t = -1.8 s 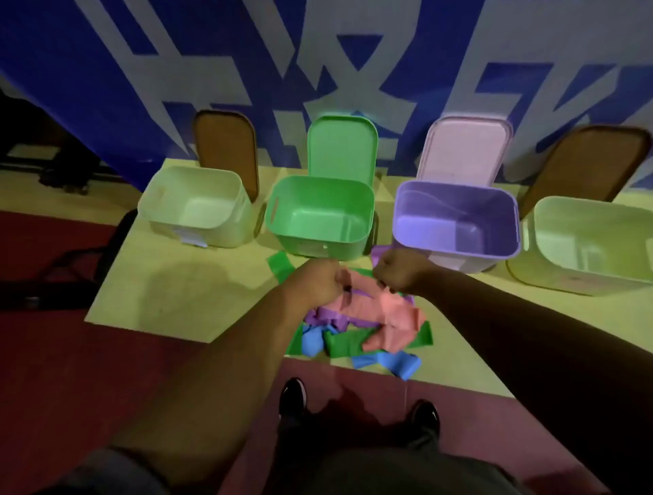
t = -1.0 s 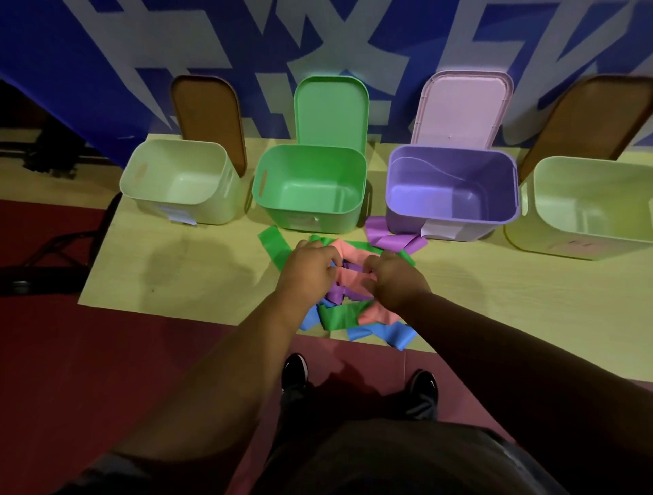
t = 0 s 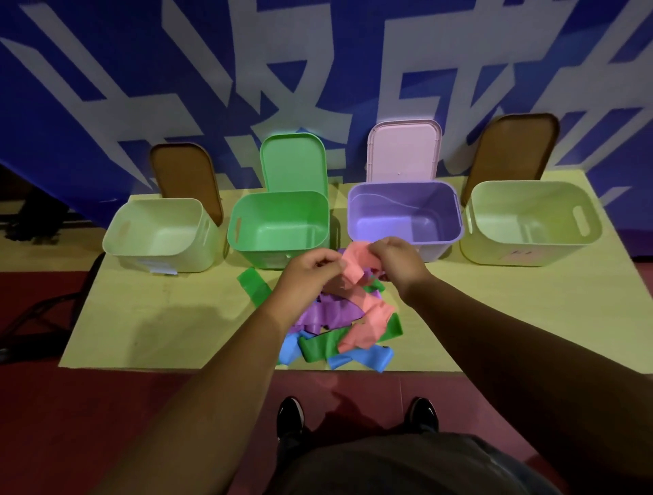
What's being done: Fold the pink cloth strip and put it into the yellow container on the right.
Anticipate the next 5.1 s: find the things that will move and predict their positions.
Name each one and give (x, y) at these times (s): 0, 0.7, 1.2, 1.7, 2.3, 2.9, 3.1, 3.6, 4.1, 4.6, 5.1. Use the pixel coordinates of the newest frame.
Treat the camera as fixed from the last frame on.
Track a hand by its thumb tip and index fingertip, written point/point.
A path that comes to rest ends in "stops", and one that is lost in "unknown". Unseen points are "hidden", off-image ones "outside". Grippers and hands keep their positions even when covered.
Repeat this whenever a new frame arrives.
pink cloth strip: (356, 264) (333, 261) (334, 256) (342, 260) (345, 245) (337, 235) (332, 242) (322, 261) (324, 255) (343, 231) (331, 240)
left hand: (342, 265)/(346, 264) (330, 235)/(335, 245) (330, 243)/(332, 235) (329, 246)/(341, 236) (332, 216)/(331, 230) (334, 216)/(324, 248) (342, 218)/(298, 264) (333, 240)/(287, 263) (340, 242)/(314, 257) (336, 213)/(341, 204) (325, 186)/(319, 185)
right hand: (373, 249)/(371, 253) (342, 254)/(340, 245) (346, 250)/(341, 236) (356, 244)/(355, 246) (354, 222)/(359, 225) (364, 202)/(361, 198) (356, 205)/(356, 212) (344, 223)/(373, 245) (343, 219)/(351, 240) (354, 196)/(352, 214) (344, 180)/(329, 182)

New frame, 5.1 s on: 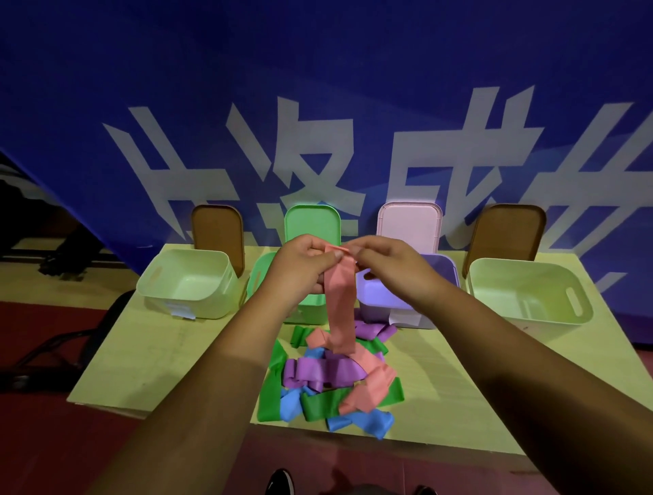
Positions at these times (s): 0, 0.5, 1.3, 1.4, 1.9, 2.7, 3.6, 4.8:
pink cloth strip: (341, 298) (338, 259) (353, 188) (354, 183) (359, 185) (359, 207) (342, 206) (340, 197)
left hand: (339, 253)/(334, 251) (331, 206)/(335, 205) (339, 109)/(348, 107) (337, 104)/(347, 103) (340, 96)/(347, 98) (345, 130)/(349, 118) (317, 109)/(327, 129) (333, 150)/(329, 139)
right hand: (355, 249)/(343, 250) (357, 208)/(347, 208) (376, 105)/(368, 109) (375, 102)/(367, 105) (374, 102)/(366, 105) (369, 130)/(363, 128) (343, 150)/(345, 146) (356, 146)/(349, 140)

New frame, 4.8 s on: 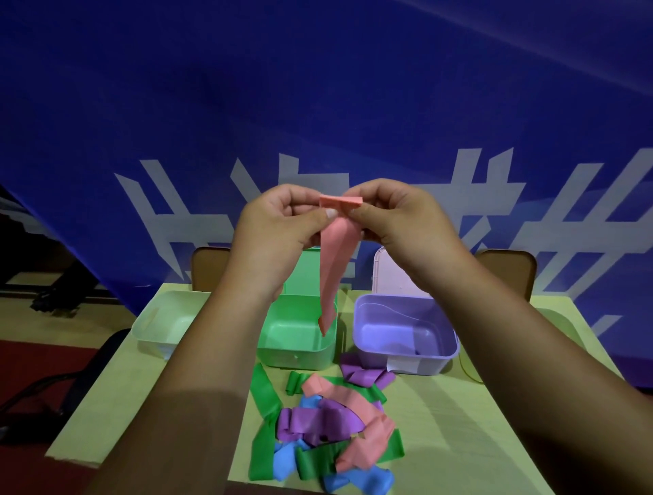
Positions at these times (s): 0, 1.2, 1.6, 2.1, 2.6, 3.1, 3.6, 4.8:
pink cloth strip: (336, 255) (345, 269) (344, 271) (338, 272) (341, 268) (332, 272) (335, 259) (333, 273)
left hand: (330, 213)/(325, 203) (331, 198)/(334, 200) (326, 206)/(329, 201) (326, 209)/(327, 202) (324, 213)/(321, 201) (318, 221)/(312, 201) (320, 217)/(318, 209) (315, 225)/(311, 214)
right hand: (351, 209)/(344, 204) (353, 198)/(348, 215) (349, 211)/(339, 211) (345, 205)/(339, 208) (341, 210)/(339, 204) (333, 211)/(332, 208) (339, 215)/(339, 206) (334, 216)/(333, 212)

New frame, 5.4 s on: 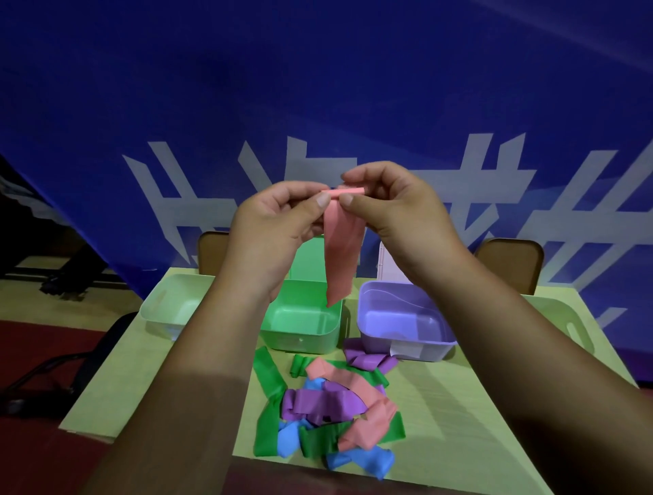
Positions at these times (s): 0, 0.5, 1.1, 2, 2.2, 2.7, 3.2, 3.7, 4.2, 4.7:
pink cloth strip: (342, 243) (349, 250) (333, 254) (331, 256) (330, 246) (343, 249) (350, 249) (348, 245) (358, 232) (361, 236)
left hand: (322, 200)/(324, 193) (315, 202)/(318, 188) (315, 210)/(315, 194) (311, 218)/(309, 204) (327, 224)/(323, 205) (360, 228)/(348, 205) (366, 225)/(356, 208) (369, 221)/(331, 200) (356, 224)/(339, 213) (348, 225)/(346, 226)
right hand: (345, 202)/(347, 184) (346, 196)/(344, 189) (336, 198)/(335, 196) (326, 205)/(328, 198) (329, 201)/(330, 193) (343, 195)/(341, 188) (354, 195)/(354, 187) (355, 191)/(355, 186) (361, 187)/(361, 183) (366, 192)/(367, 187)

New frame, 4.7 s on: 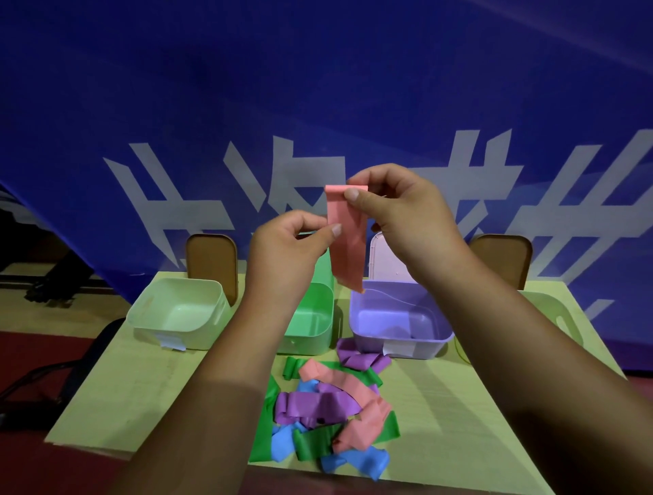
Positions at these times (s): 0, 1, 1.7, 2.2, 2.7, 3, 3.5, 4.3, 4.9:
pink cloth strip: (348, 237) (350, 240) (350, 244) (349, 247) (361, 235) (357, 240) (378, 249) (430, 268) (396, 262)
left hand: (335, 226)/(333, 227) (339, 221)/(328, 224) (340, 216)/(329, 197) (338, 214)/(334, 200) (344, 209)/(340, 200) (360, 210)/(349, 198) (378, 220)/(373, 207) (420, 229)/(424, 216) (373, 228)/(378, 222)
right hand: (351, 192)/(353, 187) (356, 190)/(356, 185) (353, 196)/(355, 186) (354, 200)/(356, 189) (361, 196)/(363, 188) (370, 196)/(372, 187) (390, 203)/(394, 203) (439, 226)/(435, 219) (398, 228)/(397, 222)

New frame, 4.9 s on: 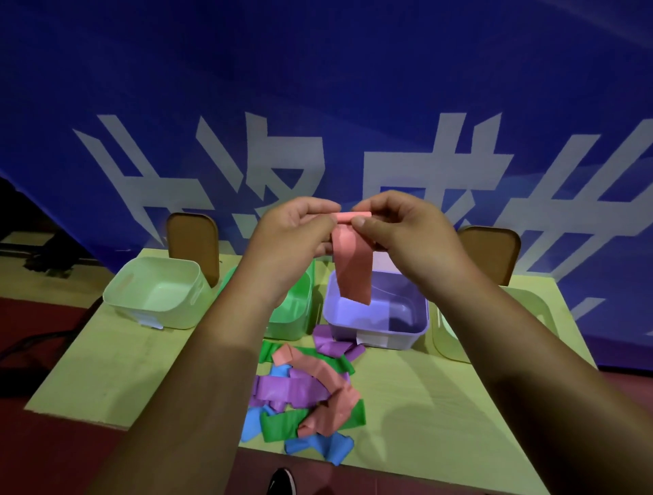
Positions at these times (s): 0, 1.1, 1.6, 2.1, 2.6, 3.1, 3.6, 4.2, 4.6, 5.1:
pink cloth strip: (353, 256) (296, 222) (298, 223) (293, 234) (287, 241) (288, 239) (285, 241) (282, 233) stops
left hand: (330, 219)/(337, 212) (298, 204)/(295, 193) (296, 203)/(296, 192) (295, 213)/(299, 201) (291, 215)/(295, 205) (287, 203)/(293, 193) (281, 215)/(286, 207) (276, 213)/(276, 199) (278, 212)/(276, 201) (275, 218)/(272, 207)
right hand: (356, 220)/(355, 214) (308, 190)/(310, 181) (309, 187)/(311, 179) (308, 207)/(307, 192) (303, 213)/(302, 201) (303, 202)/(301, 206) (298, 212)/(298, 204) (293, 206)/(293, 197) (295, 203)/(294, 197) (295, 191)/(290, 205)

